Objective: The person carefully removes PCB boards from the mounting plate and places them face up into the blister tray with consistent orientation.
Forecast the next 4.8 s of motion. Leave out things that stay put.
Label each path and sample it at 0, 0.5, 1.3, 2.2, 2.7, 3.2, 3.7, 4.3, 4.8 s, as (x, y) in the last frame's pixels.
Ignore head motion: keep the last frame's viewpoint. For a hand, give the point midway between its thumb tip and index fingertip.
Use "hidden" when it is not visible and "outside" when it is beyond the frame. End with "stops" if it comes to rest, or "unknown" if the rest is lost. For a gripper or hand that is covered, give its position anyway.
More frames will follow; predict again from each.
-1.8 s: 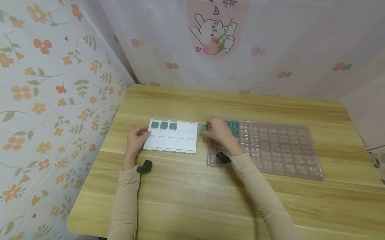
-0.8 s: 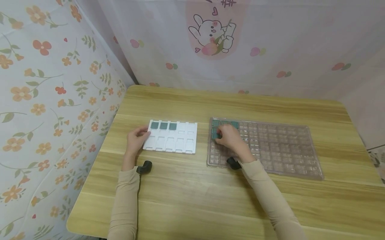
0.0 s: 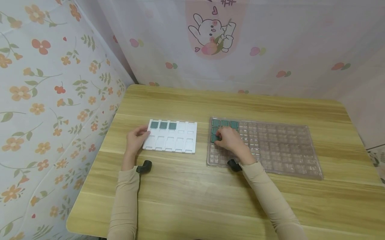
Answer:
right hand: (218, 140) (218, 140) (216, 136) (204, 130) (193, 130) (188, 129) (184, 129) (179, 128) (177, 127)

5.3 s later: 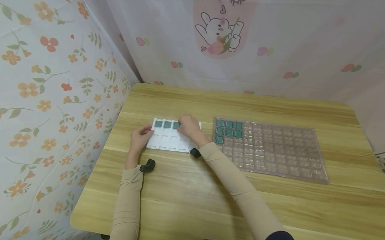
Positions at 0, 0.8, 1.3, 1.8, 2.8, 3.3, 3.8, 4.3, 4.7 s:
small green square PCB: (177, 125) (176, 125) (176, 125) (177, 125) (185, 126) (192, 127) (202, 128) (213, 130) (221, 133)
right hand: (181, 127) (181, 128) (181, 128) (181, 127) (188, 127) (195, 128) (204, 130) (216, 132) (224, 134)

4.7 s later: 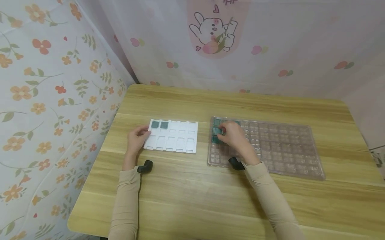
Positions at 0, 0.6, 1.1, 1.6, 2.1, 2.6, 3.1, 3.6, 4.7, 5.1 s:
small green square PCB: (217, 132) (224, 137) stops
right hand: (221, 133) (228, 139) (229, 141) (229, 141) (229, 141) (228, 140) (220, 137) (210, 133) (195, 131) (189, 129)

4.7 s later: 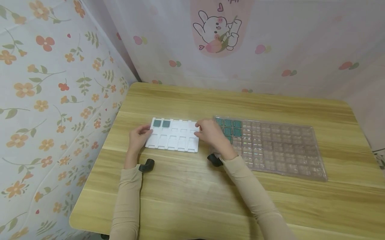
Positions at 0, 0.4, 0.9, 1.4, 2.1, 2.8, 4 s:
right hand: (197, 130) (191, 128) (185, 127) (178, 125) (172, 124) stops

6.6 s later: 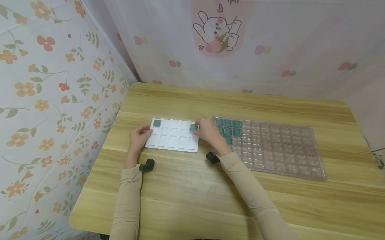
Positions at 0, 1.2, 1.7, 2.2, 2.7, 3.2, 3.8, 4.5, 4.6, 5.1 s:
small green square PCB: (193, 127) (215, 130) (224, 133) (231, 138) (237, 139) stops
right hand: (197, 128) (217, 132) (227, 135) (236, 139) (241, 141) (241, 143) (241, 142) (238, 139) (236, 138) (226, 135)

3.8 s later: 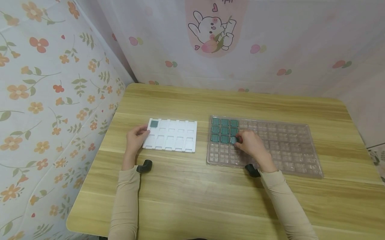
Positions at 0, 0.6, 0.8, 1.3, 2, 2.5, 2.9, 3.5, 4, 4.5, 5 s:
right hand: (238, 142) (235, 139) (233, 137) (223, 135) (209, 129) (201, 127) (194, 126) (187, 125) (181, 125) (177, 124) (173, 123)

